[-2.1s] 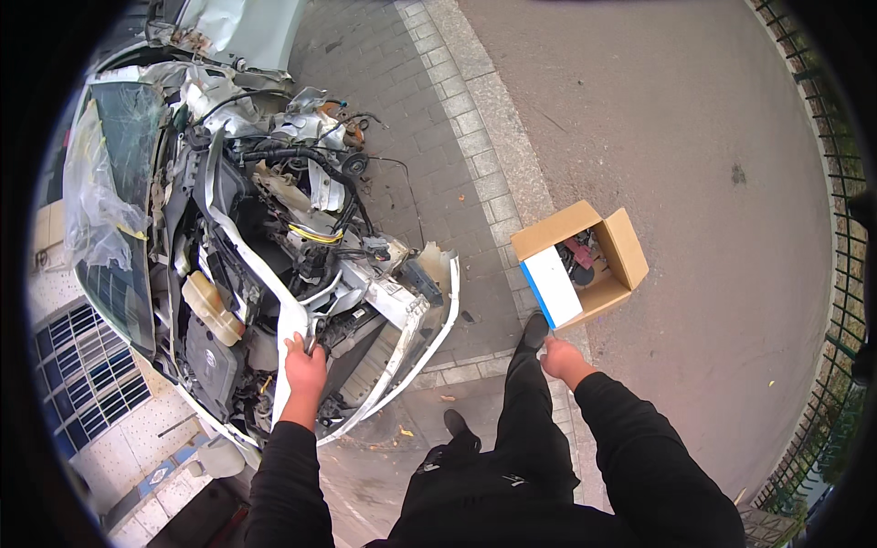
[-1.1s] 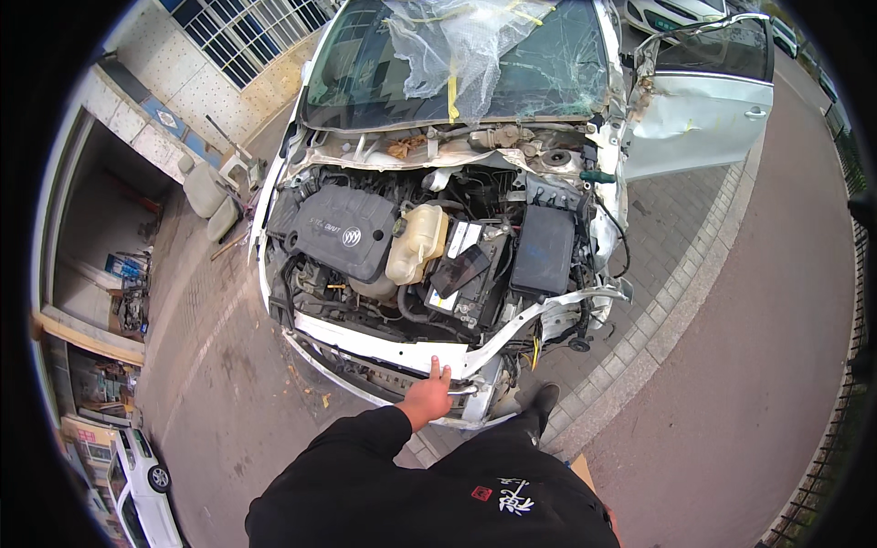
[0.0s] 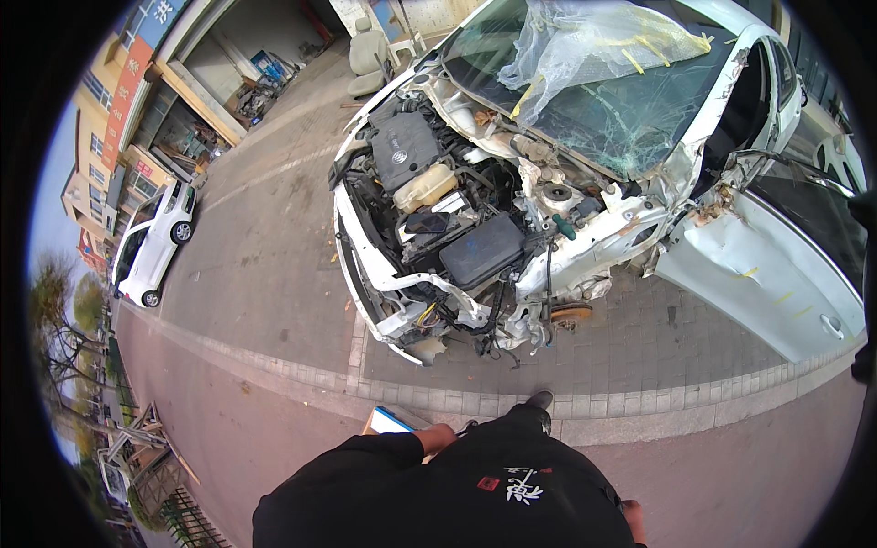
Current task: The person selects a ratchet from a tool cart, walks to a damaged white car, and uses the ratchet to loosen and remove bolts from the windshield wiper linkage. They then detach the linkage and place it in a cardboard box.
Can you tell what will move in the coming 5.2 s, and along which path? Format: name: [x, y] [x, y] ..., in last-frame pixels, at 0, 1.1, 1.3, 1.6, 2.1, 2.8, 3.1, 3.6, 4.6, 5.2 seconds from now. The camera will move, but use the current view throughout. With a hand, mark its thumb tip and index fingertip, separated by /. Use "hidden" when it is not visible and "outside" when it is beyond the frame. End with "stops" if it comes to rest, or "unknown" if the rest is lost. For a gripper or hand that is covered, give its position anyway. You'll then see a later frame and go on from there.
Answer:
chrome ratchet wrench: [467, 429] [749, 384] [753, 385] [763, 386] [783, 362] [806, 330] [801, 280] [699, 200] [680, 216] [680, 218]
left hand: [456, 449]/[448, 447] [750, 397]/[739, 402] [753, 396]/[742, 401] [759, 392]/[753, 396] [797, 403]/[793, 412] [814, 332]/[809, 343] [808, 279]/[810, 289] [707, 201]/[709, 205] [689, 213]/[693, 216] [689, 214]/[691, 221]
right hand: [617, 503]/[620, 502] [820, 423]/[823, 415] [858, 359]/[861, 348] unknown

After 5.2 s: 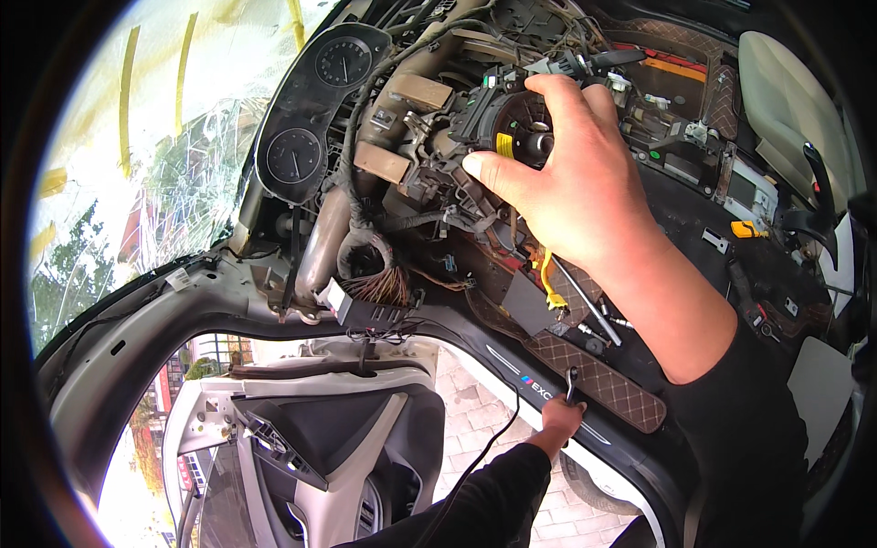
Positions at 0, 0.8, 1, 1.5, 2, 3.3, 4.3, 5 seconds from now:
chrome ratchet wrench: [571, 384] [560, 385] [553, 383] [552, 386] [566, 385] [541, 423] outside outside
T-handle socket wrench: hidden [835, 303] [835, 303] [830, 300] [812, 311] [623, 485] outside outside
left hand: [584, 404]/[573, 409] [577, 404]/[567, 407] [570, 402]/[560, 402] [569, 406]/[563, 406] [580, 402]/[568, 408] [559, 412]/[560, 412] outside outside
right hand: [489, 165]/[541, 91] [607, 215]/[660, 151] [737, 332]/[758, 309] [815, 319]/[822, 318] [813, 320]/[817, 311] [611, 399]/[571, 411] outside outside

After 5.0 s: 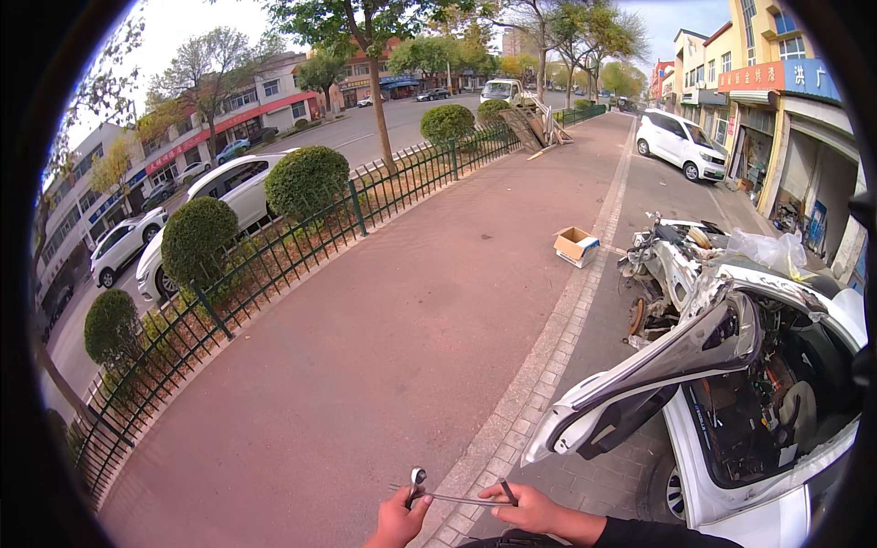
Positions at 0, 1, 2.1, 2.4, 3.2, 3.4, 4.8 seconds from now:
chrome ratchet wrench: [415, 486] [455, 303] [651, 244] [665, 250] stops
T-handle socket wrench: [463, 499] [478, 245] [664, 209] [698, 215] [720, 227] [721, 227] [739, 230]
left hand: [429, 498]/[422, 494] [456, 289]/[456, 286] [650, 229]/[648, 231] [666, 240]/[663, 240] [670, 243]/[672, 241] stops
right hand: [491, 509]/[479, 497] [489, 279]/[489, 282] [668, 233]/[669, 235] [703, 234]/[703, 235] [724, 230]/[726, 232] [726, 228]/[727, 231] [739, 229]/[741, 231]

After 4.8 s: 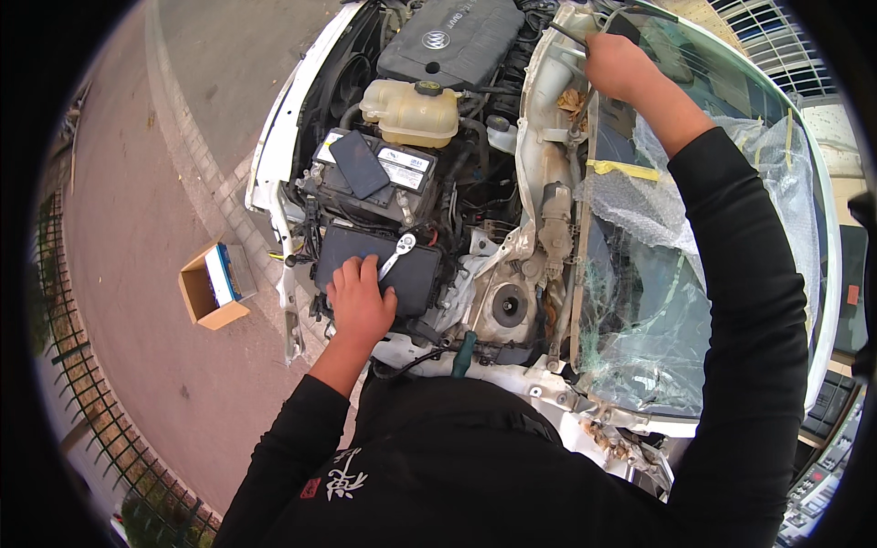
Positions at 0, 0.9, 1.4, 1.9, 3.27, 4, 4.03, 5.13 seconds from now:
T-handle socket wrench: [581, 44] [577, 49] [582, 58] [589, 74] [598, 112] [604, 124] [605, 125] [613, 137]
green-handled screwdriver: [465, 351] hidden hidden [385, 129] [402, 248] [380, 252] [380, 253] [409, 256]
left hand: [388, 288]/[374, 259] [471, 351]/[471, 325] [464, 358]/[458, 335] [385, 161]/[376, 141] [389, 262]/[376, 252] [379, 268]/[366, 257] [380, 269]/[367, 257] [388, 277]/[378, 259]
right hand: [594, 56]/[595, 55] [595, 63]/[592, 61] [600, 66]/[599, 62] [605, 69]/[602, 65] [625, 80]/[623, 77] [640, 92]/[635, 87] [640, 92]/[636, 88] [648, 104]/[645, 95]

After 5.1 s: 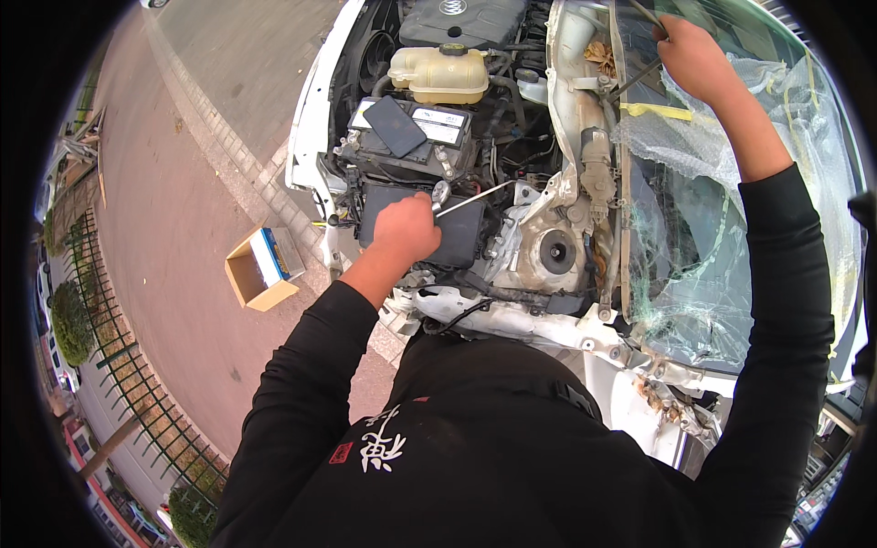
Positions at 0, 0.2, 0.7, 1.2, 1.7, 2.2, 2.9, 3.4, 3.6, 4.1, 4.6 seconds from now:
chrome ratchet wrench: [437, 200] [509, 258] [535, 282] hidden hidden hidden hidden hidden hidden hidden hidden
T-handle socket wrench: [640, 75] [641, 79] [653, 90] [650, 88] [655, 91] [650, 144] [459, 361] [364, 329] [367, 342] [351, 344] [349, 339]
green-handled screwdriver: [452, 208] [475, 234] [532, 302] hidden hidden hidden hidden hidden hidden hidden hidden
left hand: [433, 232]/[421, 215] [480, 280]/[479, 260] [506, 303]/[523, 274] [519, 282]/[517, 251] [543, 267]/[548, 226] [446, 347]/[439, 344] [457, 366]/[450, 358] [365, 359]/[369, 360] [365, 369]/[369, 372] [355, 373]/[354, 385] [355, 370]/[357, 380]
right hand: [667, 40]/[663, 33] [672, 48]/[670, 47] [680, 60]/[677, 55] [682, 58]/[677, 49] [699, 81]/[689, 55] [738, 154]/[721, 123] [495, 364]/[484, 347] [521, 345]/[526, 335] [519, 356]/[523, 347] [514, 395]/[519, 387] [538, 417]/[541, 415]

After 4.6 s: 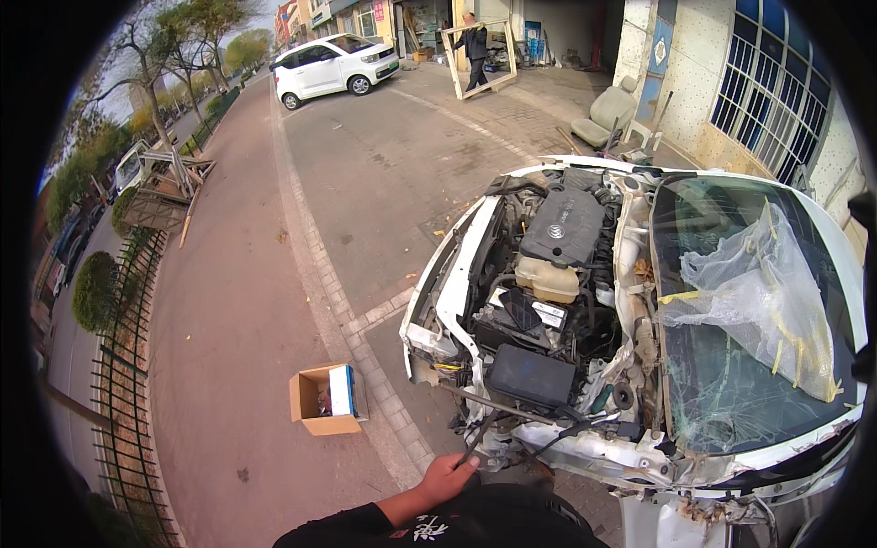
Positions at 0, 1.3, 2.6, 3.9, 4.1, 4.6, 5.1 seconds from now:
T-handle socket wrench: [477, 437] [486, 338] [453, 379] [457, 421] [464, 424] [466, 426] [523, 460]
black smartphone: hidden [512, 448] [574, 464] hidden hidden hidden hidden
left hand: [477, 460]/[467, 475] [495, 397]/[500, 408] [465, 423]/[469, 428] [468, 460]/[467, 468] [474, 461]/[471, 470] [474, 464]/[471, 470] [498, 479]/[483, 483]
right hand: outside [542, 434]/[496, 449] [591, 460]/[572, 470] [579, 472]/[583, 471] [579, 477]/[584, 475] [585, 491]/[590, 485] [598, 472]/[592, 463]

